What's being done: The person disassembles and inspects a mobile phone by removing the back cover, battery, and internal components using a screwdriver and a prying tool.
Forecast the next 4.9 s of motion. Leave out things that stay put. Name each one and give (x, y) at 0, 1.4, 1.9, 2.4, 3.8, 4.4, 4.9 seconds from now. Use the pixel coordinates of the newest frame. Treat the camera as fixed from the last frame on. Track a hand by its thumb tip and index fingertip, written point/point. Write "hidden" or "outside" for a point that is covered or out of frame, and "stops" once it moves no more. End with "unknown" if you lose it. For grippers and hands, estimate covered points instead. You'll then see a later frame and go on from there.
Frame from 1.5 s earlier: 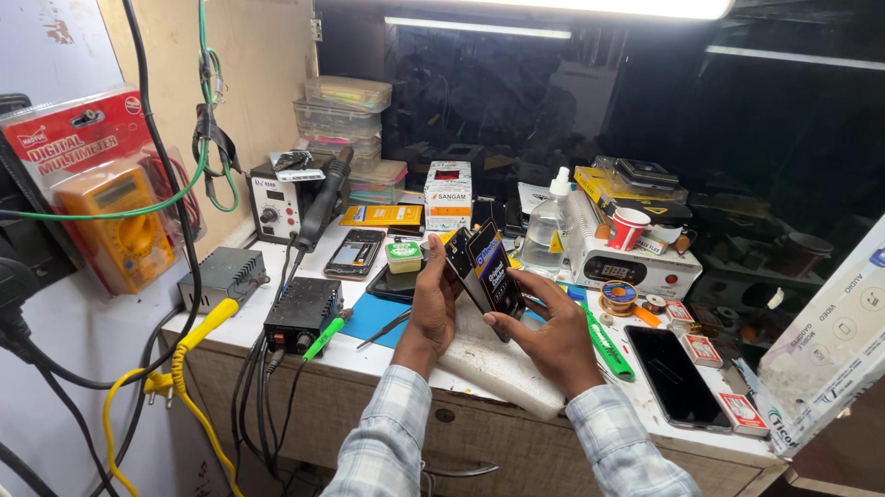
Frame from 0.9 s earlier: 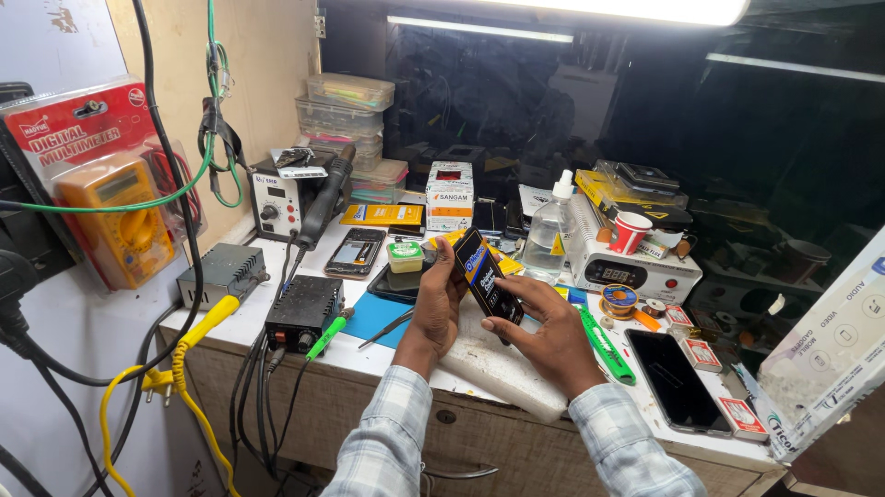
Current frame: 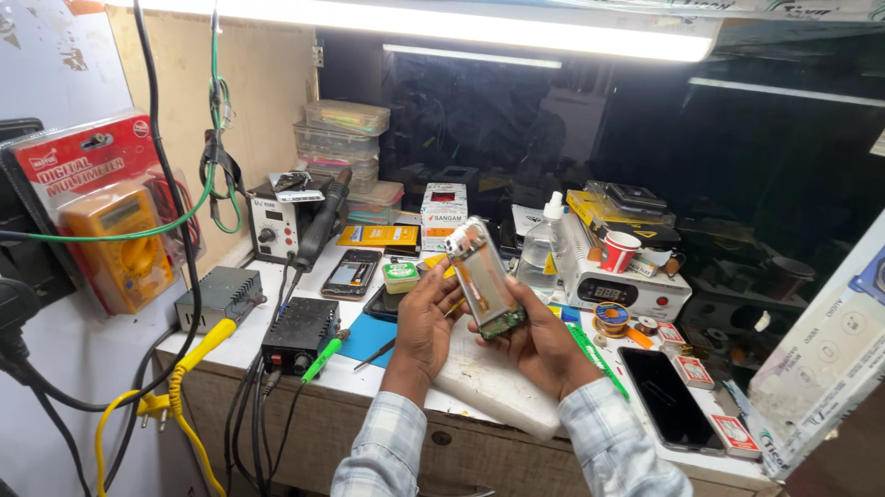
opened smartphone with exposed circuitry: (485, 279) (482, 308) (483, 309) (487, 311) (481, 315) stops
left hand: (433, 266)/(453, 255) (457, 275)/(463, 276) (457, 277)/(462, 276) (475, 304)/(468, 276) (469, 286)/(465, 277) (453, 272)/(468, 278) (446, 270)/(468, 275)
right hand: (511, 281)/(476, 290) (491, 315)/(480, 310) (492, 316)/(481, 313) (499, 313)/(487, 312) (482, 328)/(481, 324) (480, 327)/(479, 319) (474, 332)/(474, 331)

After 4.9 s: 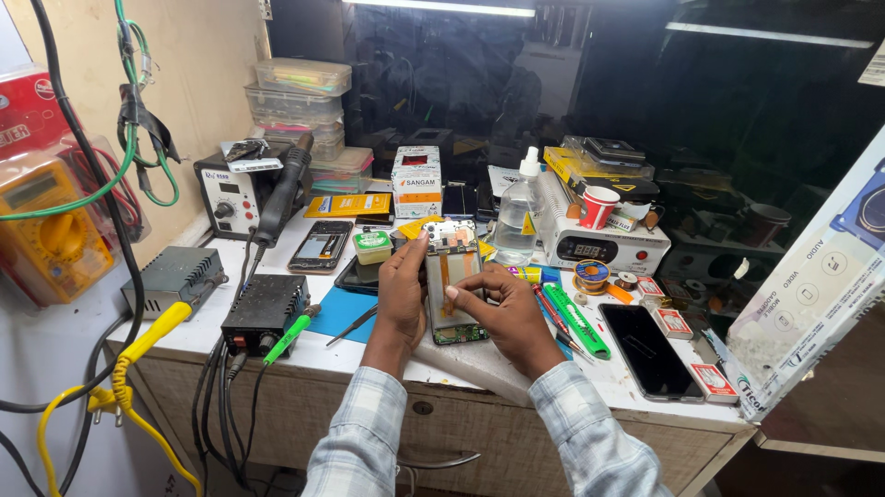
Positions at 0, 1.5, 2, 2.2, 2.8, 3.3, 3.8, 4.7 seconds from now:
opened smartphone with exposed circuitry: (455, 282) (452, 277) (447, 276) (444, 275) (443, 276) (466, 261) (459, 261) (451, 267)
left hand: (419, 235)/(443, 239) (438, 245)/(448, 241) (430, 245)/(441, 241) (427, 244)/(438, 240) (421, 247)/(432, 244) (444, 263)/(447, 241) (447, 263)/(439, 237) (432, 244)/(428, 245)
right hand: (451, 298)/(452, 297) (456, 282)/(467, 286) (459, 290)/(470, 250) (456, 291)/(467, 249) (454, 293)/(465, 249) (475, 275)/(487, 243) (470, 276)/(485, 238) (464, 282)/(473, 239)

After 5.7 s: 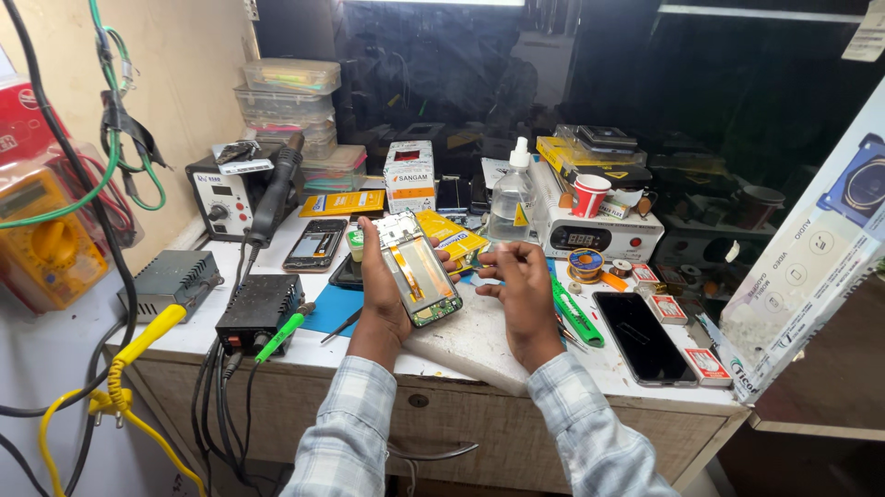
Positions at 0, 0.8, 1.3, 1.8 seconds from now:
right hand: (500, 248)/(498, 251) (507, 250)/(506, 250) (565, 242)/(571, 234) (539, 258)/(534, 247)

